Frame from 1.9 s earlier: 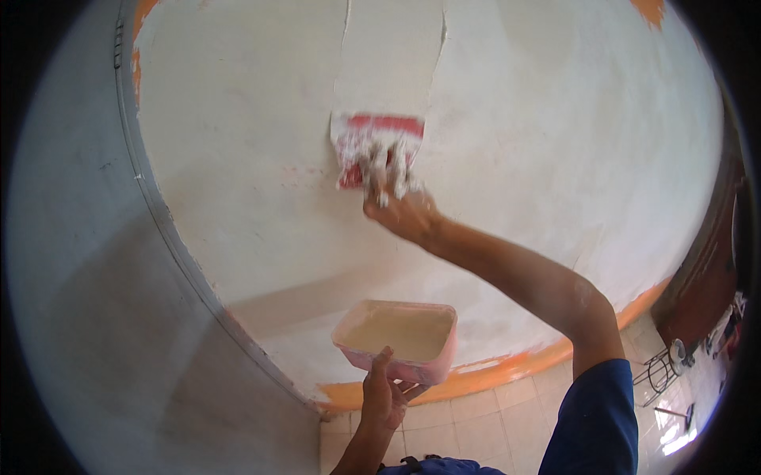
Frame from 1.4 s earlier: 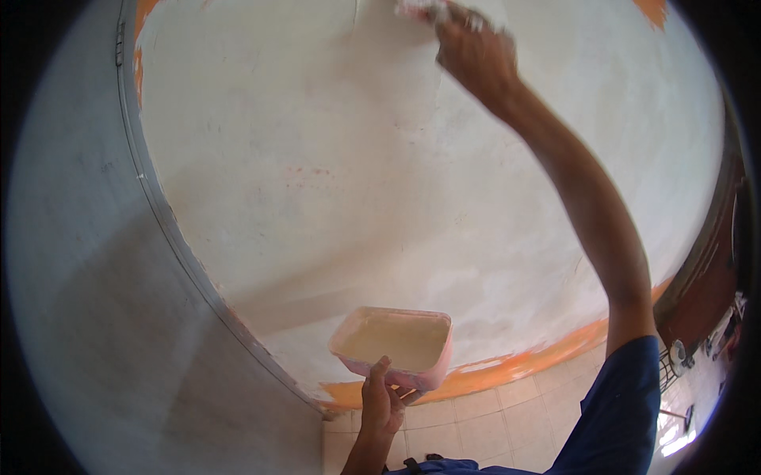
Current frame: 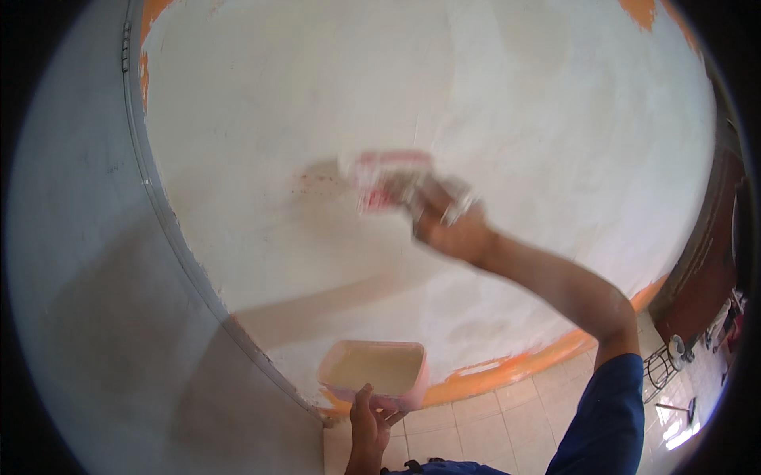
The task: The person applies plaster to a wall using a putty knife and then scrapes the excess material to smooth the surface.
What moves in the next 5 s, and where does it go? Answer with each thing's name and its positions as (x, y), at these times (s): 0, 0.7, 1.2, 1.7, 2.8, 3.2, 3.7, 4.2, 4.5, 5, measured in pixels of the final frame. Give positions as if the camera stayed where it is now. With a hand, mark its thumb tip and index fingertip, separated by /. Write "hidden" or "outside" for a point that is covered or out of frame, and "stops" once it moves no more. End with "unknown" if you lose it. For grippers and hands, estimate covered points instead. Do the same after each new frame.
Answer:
pink plastic plaster tub: (373, 374) (371, 374) (376, 370) (362, 377) (364, 369) (354, 374) (348, 383) (343, 384) (350, 384) (357, 379)
red putty knife: (389, 179) (410, 218) (404, 112) (440, 49) (424, 146) (419, 72) (365, 210) (461, 37) (415, 225) (483, 82)
left hand: (365, 386)/(386, 388) (363, 388)/(379, 386) (366, 383)/(379, 379) (358, 394)/(369, 390) (361, 385)/(370, 378) (353, 389)/(361, 382) (348, 397)/(352, 390) (343, 400)/(339, 393) (349, 400)/(346, 391) (354, 396)/(357, 389)
right hand: (420, 197)/(392, 179) (433, 248)/(414, 223) (409, 155)/(399, 130) (463, 89)/(442, 64) (439, 176)/(427, 157) (456, 118)/(433, 83) (388, 250)/(376, 223) (484, 92)/(468, 61) (434, 260)/(425, 239) (494, 136)/(483, 104)

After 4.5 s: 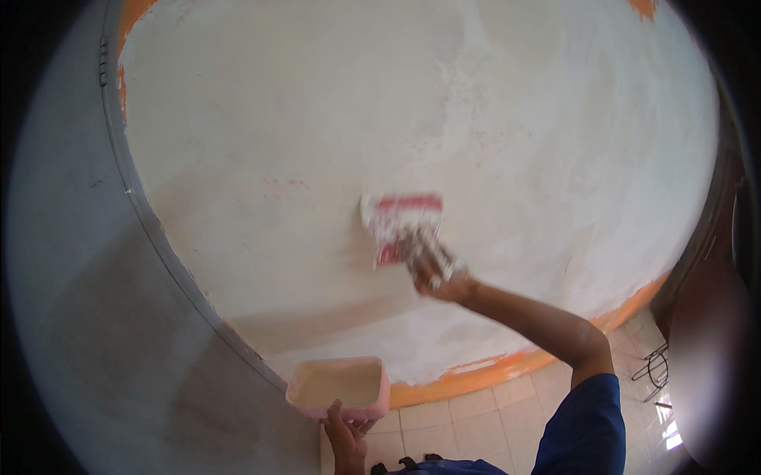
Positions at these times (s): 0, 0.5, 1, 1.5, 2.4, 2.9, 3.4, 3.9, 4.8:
pink plastic plaster tub: (338, 388) (345, 383) (340, 382) (346, 386) (340, 390) (343, 385) (329, 376) (325, 385) (352, 367)
red putty knife: (402, 226) (474, 74) (410, 257) (410, 214) (405, 246) (451, 151) (493, 137) (538, 60) (473, 179)
left hand: (337, 404)/(334, 395) (342, 401)/(345, 393) (339, 398)/(340, 391) (344, 403)/(346, 395) (338, 406)/(341, 398) (338, 401)/(340, 394) (323, 392)/(334, 388) (320, 403)/(331, 396) (344, 384)/(351, 375)
right hand: (422, 262)/(412, 240) (485, 132)/(474, 98) (433, 284)/(419, 264) (423, 246)/(413, 227) (449, 259)/(439, 240) (474, 159)/(475, 161) (521, 142)/(525, 140) (555, 104)/(552, 77) (477, 210)/(471, 192)

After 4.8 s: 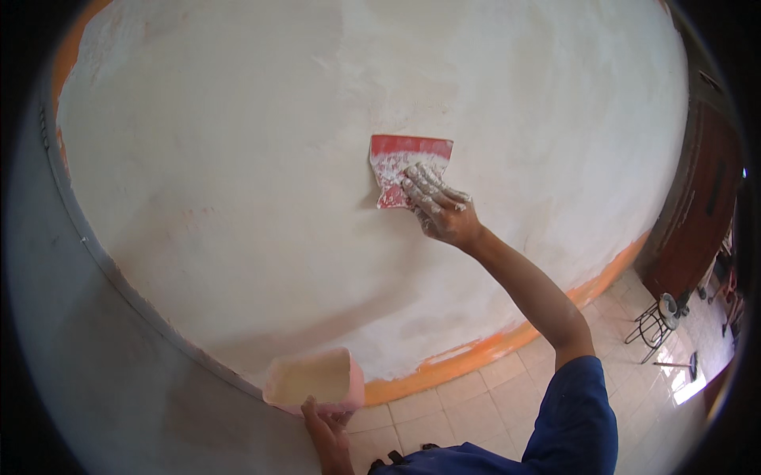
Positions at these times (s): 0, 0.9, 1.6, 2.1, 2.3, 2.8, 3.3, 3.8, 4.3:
pink plastic plaster tub: (314, 381) (317, 401) (299, 408) (297, 404) (291, 404) (303, 398) (341, 390) (357, 385) (396, 394)
red putty knife: (408, 169) (392, 250) (350, 257) (348, 279) (395, 229) (490, 101) (423, 194) (440, 165) (437, 337)
left hand: (307, 400)/(315, 389) (313, 419)/(321, 410) (296, 425)/(305, 414) (292, 423)/(301, 412) (287, 423)/(295, 411) (298, 416)/(310, 408) (340, 409)/(345, 399) (358, 404)/(365, 395) (398, 417)/(387, 397)
right hand: (417, 202)/(405, 184) (431, 255)/(406, 245) (391, 269)/(363, 258) (378, 288)/(368, 278) (434, 227)/(420, 235) (525, 117)/(513, 111) (445, 226)/(432, 213) (464, 199)/(447, 183) (460, 323)/(449, 315)

